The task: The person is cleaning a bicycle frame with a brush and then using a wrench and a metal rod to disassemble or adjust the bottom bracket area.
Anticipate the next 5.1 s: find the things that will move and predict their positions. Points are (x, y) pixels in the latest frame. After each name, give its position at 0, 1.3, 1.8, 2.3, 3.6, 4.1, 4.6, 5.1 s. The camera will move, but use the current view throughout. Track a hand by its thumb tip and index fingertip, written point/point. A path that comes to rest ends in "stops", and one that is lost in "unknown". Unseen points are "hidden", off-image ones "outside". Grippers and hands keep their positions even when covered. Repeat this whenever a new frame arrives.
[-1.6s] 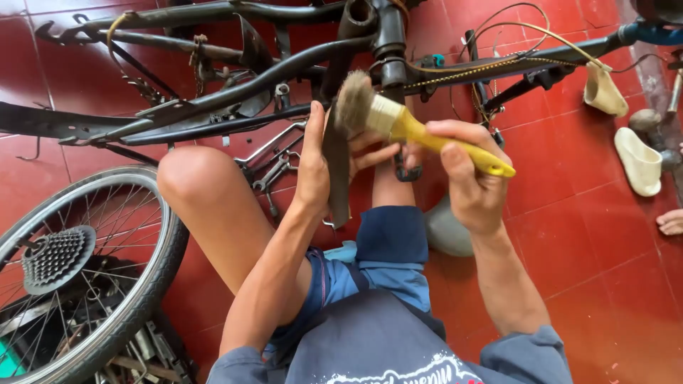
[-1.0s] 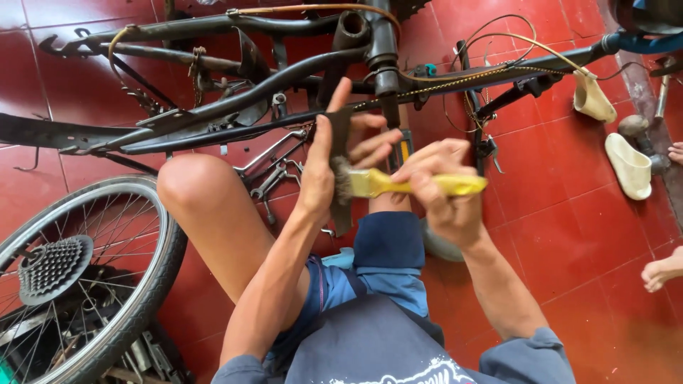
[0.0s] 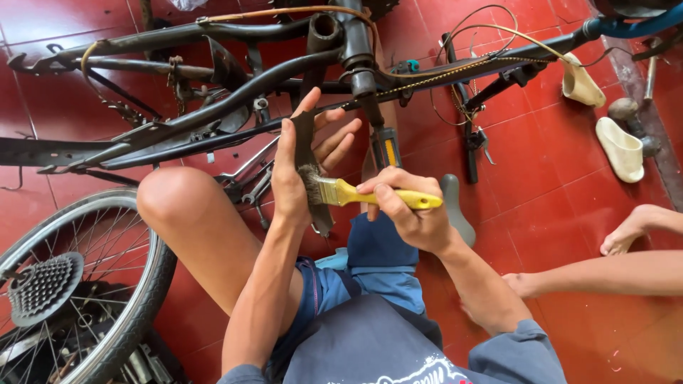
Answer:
yellow-handled paintbrush: (365, 194) (429, 197) (412, 205) (392, 197) (384, 176) (463, 126) (435, 97) (444, 121)
dark sandpaper strip: (309, 171) (370, 167) (361, 174) (331, 174) (312, 156) (366, 119) (365, 88) (359, 73)
left hand: (284, 121)/(314, 91) (351, 139)/(383, 146) (345, 137)/(375, 135) (323, 128)/(352, 146) (272, 120)/(315, 117) (357, 135)/(359, 114) (347, 103)/(357, 78) (362, 78)/(361, 39)
right hand: (373, 184)/(354, 190) (405, 175)/(403, 177) (387, 192)/(386, 195) (359, 195)/(361, 194) (354, 173)/(349, 164) (428, 99)/(432, 93) (391, 87)/(391, 79) (399, 96)/(400, 81)

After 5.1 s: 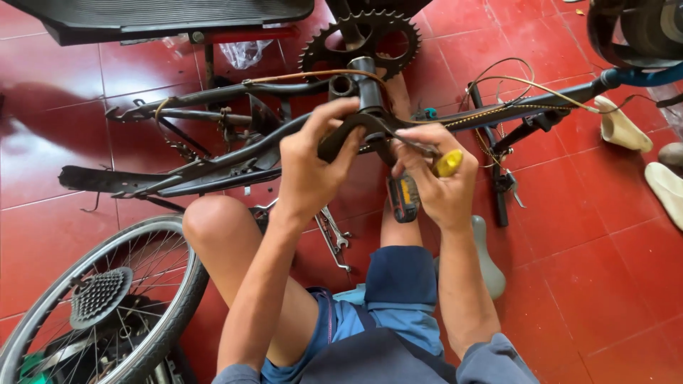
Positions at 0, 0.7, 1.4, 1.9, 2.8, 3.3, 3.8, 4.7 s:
yellow-handled paintbrush: (440, 165) (419, 161) (392, 176) (376, 170) (362, 170) (342, 245) (372, 239) (351, 206)
dark sandpaper strip: (363, 125) (380, 124) (386, 129) (380, 125) (399, 73) (476, 188) (428, 199) (400, 148)
bicycle crank with pedals: (386, 155) (386, 155) (386, 155) (386, 155) (386, 155) (386, 155) (406, 149) (432, 135)
left hand: (365, 128)/(361, 100) (364, 166)/(368, 157) (353, 153)/(360, 175) (351, 142)/(341, 160) (337, 128)/(343, 118) (365, 183)/(367, 158) (391, 171)/(401, 146) (367, 133)/(361, 185)
right hand: (399, 144)/(401, 131) (416, 118)/(410, 119) (428, 126)/(426, 124) (428, 120)/(427, 116) (418, 107)/(422, 111) (448, 196)/(442, 197) (406, 200)/(414, 191) (394, 151)/(412, 135)

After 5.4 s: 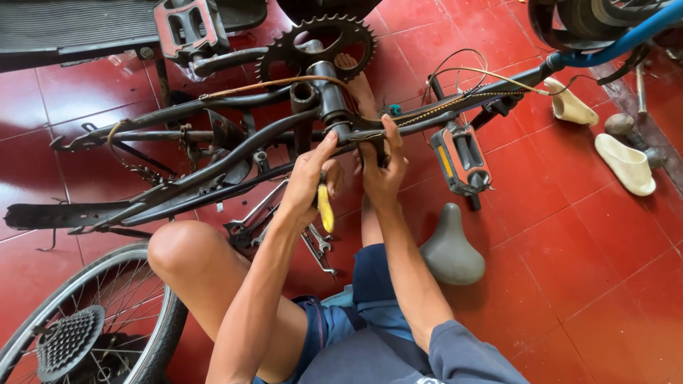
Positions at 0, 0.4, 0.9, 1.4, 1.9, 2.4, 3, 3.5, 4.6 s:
yellow-handled paintbrush: (324, 205) (328, 204) (327, 196) (324, 192) (318, 194) (315, 195) (323, 193) (320, 194) (327, 190)
dark sandpaper strip: (369, 139) (374, 131) (391, 127) (401, 123) (383, 155) (371, 161) (367, 142) (374, 141) (401, 138)
bicycle crank with pedals: (403, 127) (404, 126) (390, 132) (386, 128) (399, 128) (394, 128) (393, 129) (388, 129) (385, 131)
left hand: (332, 133)/(335, 189) (332, 133)/(337, 187) (334, 128)/(334, 181) (334, 130)/(336, 179) (335, 125)/(334, 181) (328, 129)/(335, 181) (332, 130)/(333, 186) (332, 129)/(335, 182) (333, 131)/(355, 153)
right hand: (364, 142)/(389, 116) (371, 138)/(382, 119) (390, 131)/(406, 109) (402, 129)/(422, 109) (390, 168)/(399, 161) (406, 134)/(390, 133) (397, 139)/(371, 113) (417, 141)/(388, 124) (401, 130)/(391, 125)

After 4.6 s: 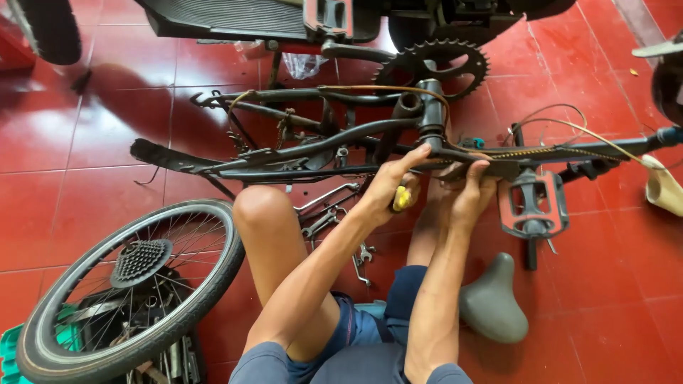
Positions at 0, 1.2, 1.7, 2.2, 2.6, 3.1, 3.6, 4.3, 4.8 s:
dark sandpaper strip: (482, 171) (477, 184) (450, 185) (465, 182) (444, 185) (484, 179) (461, 178) (482, 164) (482, 161)
right hand: (485, 162)/(475, 156) (504, 158)/(492, 149) (473, 159)/(463, 151) (492, 157)/(476, 152) (463, 155)/(457, 151) (513, 158)/(497, 147) (485, 154)/(471, 152) (510, 166)/(475, 163) (508, 162)/(470, 159)

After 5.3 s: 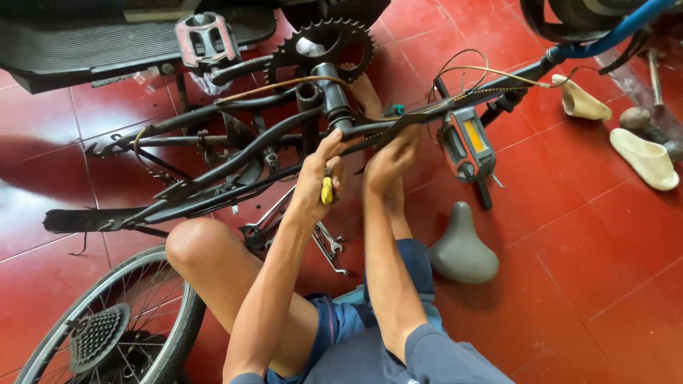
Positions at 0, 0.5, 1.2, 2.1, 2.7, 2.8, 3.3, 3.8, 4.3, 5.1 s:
yellow-handled paintbrush: (327, 190) (325, 193) (345, 194) (331, 187) (319, 191) stops
dark sandpaper strip: (393, 131) (414, 121) (400, 129) (381, 138) (374, 136) (379, 134) (385, 137) (406, 124) (394, 127) (404, 123)
bicycle crank with pedals: (393, 124) (391, 123) (398, 120) (401, 116) (408, 111) stops
left hand: (338, 132)/(358, 142) (334, 131)/(354, 141) (353, 125)/(353, 158) (347, 125)/(356, 159) (344, 132)/(364, 142) (344, 133)/(362, 148) (349, 126)/(358, 150) (347, 128)/(354, 150) (346, 127)/(369, 137) (346, 130)/(372, 136)
right hand: (412, 127)/(411, 120) (437, 124)/(419, 115) (429, 115)/(398, 112) (411, 120)/(386, 117) (404, 121)/(386, 115) (405, 122)/(385, 114) (413, 121)/(385, 119) (435, 110)/(408, 100) (422, 116)/(393, 111) (428, 110)/(398, 105)

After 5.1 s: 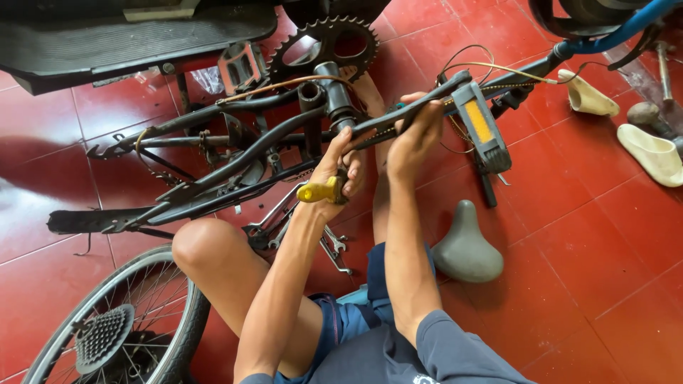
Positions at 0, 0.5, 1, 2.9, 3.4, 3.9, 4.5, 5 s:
yellow-handled paintbrush: (322, 191) (324, 189) (329, 186) (382, 197) (414, 198) (408, 182) (419, 212) (400, 186)
dark sandpaper strip: (408, 119) (367, 137) (368, 135) (337, 109) (340, 125) (327, 121) (283, 155) (306, 166)
left hand: (349, 128)/(375, 133) (348, 128)/(373, 135) (349, 135)/(371, 142) (280, 126)/(272, 91) (288, 127)/(282, 92) (271, 129)/(260, 94) (302, 135)/(314, 130) (317, 159)/(320, 145)
right hand: (432, 106)/(401, 101) (393, 120)/(372, 122) (389, 126)/(374, 133) (372, 180)/(370, 162) (409, 182)/(409, 168) (396, 182)/(392, 170) (414, 195)/(390, 182) (377, 166)/(366, 168)

